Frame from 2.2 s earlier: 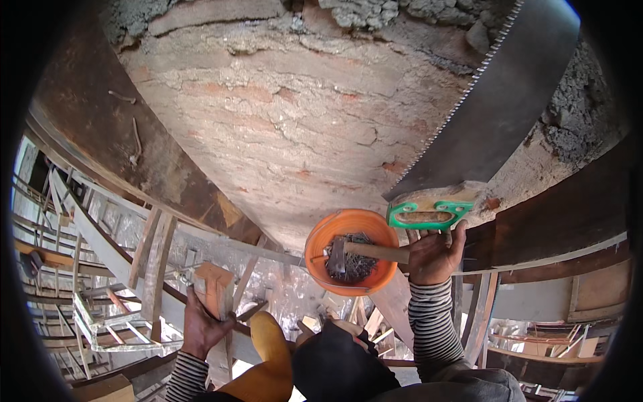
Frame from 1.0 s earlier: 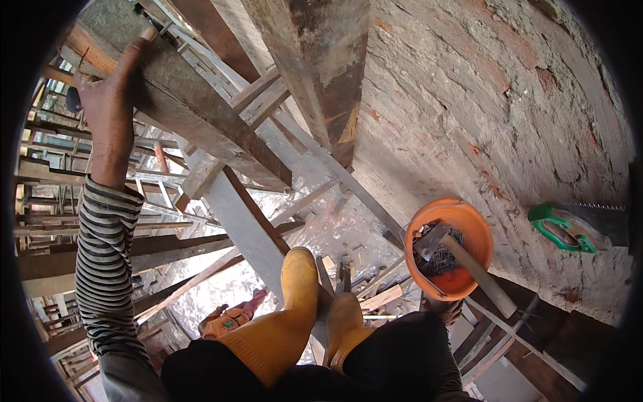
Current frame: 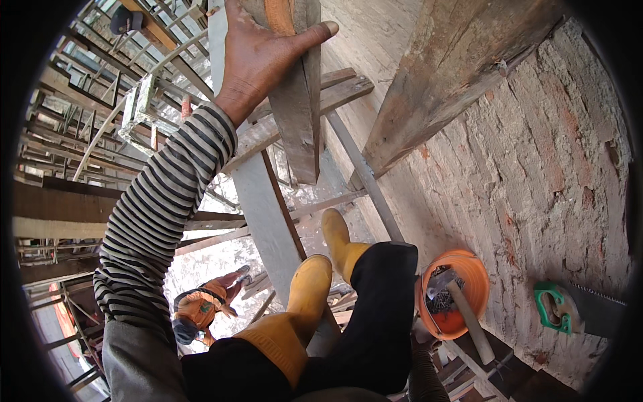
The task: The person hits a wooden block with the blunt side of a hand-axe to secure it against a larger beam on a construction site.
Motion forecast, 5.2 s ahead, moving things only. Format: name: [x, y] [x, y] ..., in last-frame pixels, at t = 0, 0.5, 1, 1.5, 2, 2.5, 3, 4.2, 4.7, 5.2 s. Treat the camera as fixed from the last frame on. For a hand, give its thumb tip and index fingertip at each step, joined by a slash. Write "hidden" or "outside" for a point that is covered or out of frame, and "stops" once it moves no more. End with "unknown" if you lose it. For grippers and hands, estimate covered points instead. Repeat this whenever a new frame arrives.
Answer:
wooden block: [294, 75] [291, 38] [361, 126] [325, 187] [310, 206] [294, 228] [289, 204] [310, 191] [303, 193] [311, 191]
right hand: [406, 332]/[440, 334] [406, 323]/[441, 323] [402, 321]/[435, 322] [406, 330]/[442, 326] [385, 332]/[400, 320] [299, 246]/[326, 201] [291, 236]/[325, 201] [427, 322]/[440, 318] [457, 321]/[475, 311] [456, 342]/[463, 340]

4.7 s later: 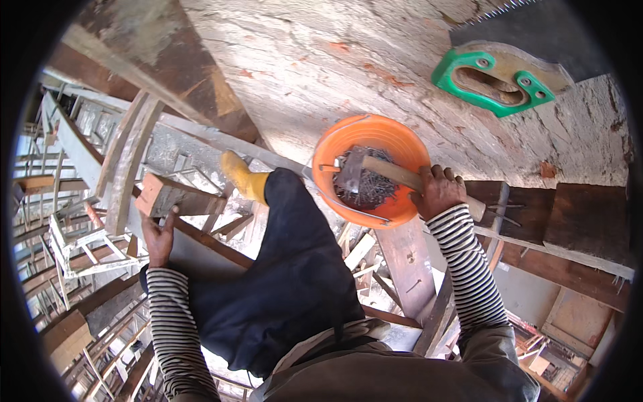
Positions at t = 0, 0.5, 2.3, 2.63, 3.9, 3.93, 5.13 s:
wooden block: [173, 198] [171, 192] [172, 195] [173, 195] [173, 194] [171, 196] [166, 219]
hand-axe with wooden handle: [402, 179] [418, 183] [183, 199] [193, 198] [195, 186] [204, 179] [213, 191]
left hand: [176, 207]/[162, 192] [179, 205]/[159, 185] [182, 212]/[165, 199] [180, 214]/[163, 197] [183, 216]/[166, 197] [182, 217]/[165, 199] [170, 226]/[159, 214]
right hand: [416, 198]/[428, 173] [433, 220]/[442, 212] [180, 232]/[198, 210] [178, 207]/[198, 222] [192, 211]/[210, 208] [197, 196]/[215, 202] [211, 208]/[232, 206]

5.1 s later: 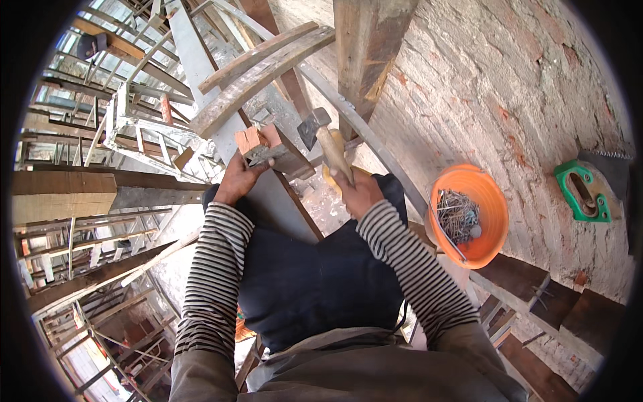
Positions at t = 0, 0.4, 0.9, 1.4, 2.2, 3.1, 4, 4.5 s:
wooden block: [269, 149] [274, 142] [272, 111] [285, 143] [292, 140] [298, 142] stops
hand-axe with wooden handle: [334, 153] [360, 157] [386, 168] [369, 161] [331, 160] [339, 151] [344, 162] [342, 171]
left hand: [271, 157]/[263, 140] [273, 152]/[264, 134] [269, 109]/[250, 86] [292, 153]/[273, 130] [298, 161]/[284, 134] [300, 164]/[289, 134] [300, 162]/[288, 133] [304, 159]/[290, 135]
right hand: [331, 166]/[343, 176] [344, 188]/[349, 184] [361, 212]/[369, 199] [353, 206]/[365, 201] [324, 194]/[341, 185] [331, 190]/[342, 191] [329, 199]/[344, 193] [330, 205]/[343, 199]

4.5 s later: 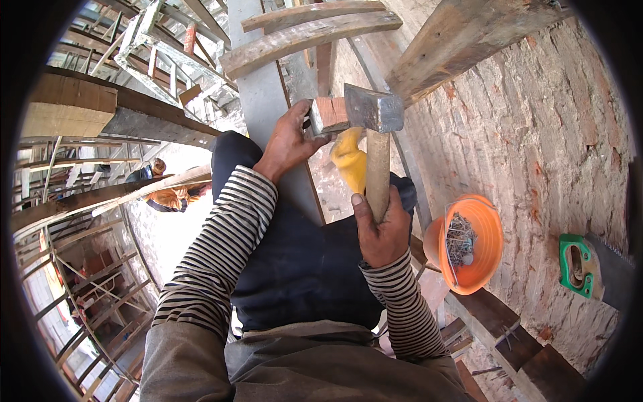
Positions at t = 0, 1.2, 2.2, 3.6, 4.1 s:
hand-axe with wooden handle: [378, 166] [392, 169] [378, 153] [395, 153] [390, 156]
right hand: [357, 197]/[369, 194] [364, 203]/[377, 204] [360, 190]/[371, 189] [369, 178]/[371, 178] [364, 186]/[371, 185]

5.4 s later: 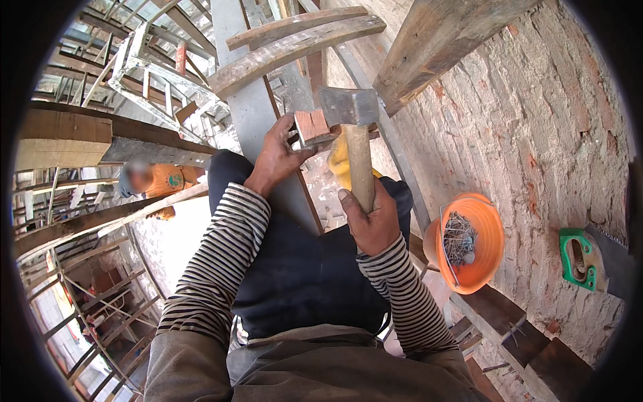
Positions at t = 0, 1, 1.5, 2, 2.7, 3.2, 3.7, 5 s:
hand-axe with wooden handle: [358, 161] [378, 162] [365, 168] [404, 166] [381, 163] [364, 168] [391, 164] [357, 164]
right hand: [344, 193]/[353, 192] [356, 199]/[362, 197] [346, 200]/[352, 197] [361, 206]/[372, 194] [358, 198]/[362, 193] [354, 198]/[364, 196] [352, 198]/[362, 185] [346, 202]/[358, 187]

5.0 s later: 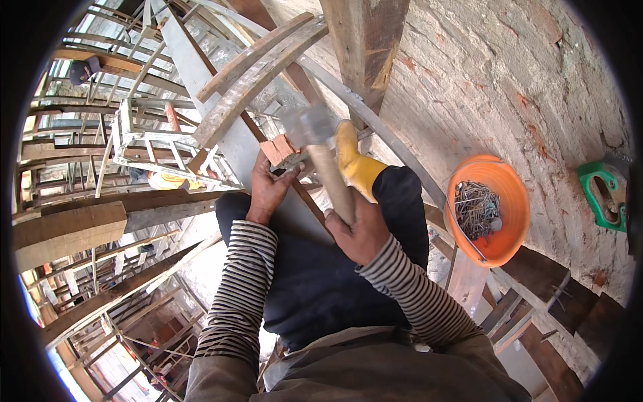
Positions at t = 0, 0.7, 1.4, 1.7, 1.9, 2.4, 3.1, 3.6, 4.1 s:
wooden block: [286, 156] [289, 155] [287, 153] [284, 158] [285, 159] [282, 160] [282, 166] [290, 157] [193, 169]
hand-axe with wooden handle: [328, 173] [366, 166] [369, 155] [324, 160] [322, 174] [327, 159] [326, 170] [352, 169] [373, 171]
left hand: [296, 168]/[282, 145] [296, 171]/[283, 146] [296, 169]/[280, 143] [296, 175]/[281, 148] [299, 173]/[286, 147] [292, 169]/[277, 146] [296, 173]/[283, 152] [296, 168]/[280, 145] [97, 171]/[128, 102]
right hand: [327, 212]/[337, 194] [332, 214]/[342, 192] [328, 214]/[338, 194] [325, 210]/[334, 194] [326, 209]/[335, 189] [329, 205]/[337, 182] [327, 212]/[331, 190] [346, 212]/[352, 188] [334, 236]/[363, 184]

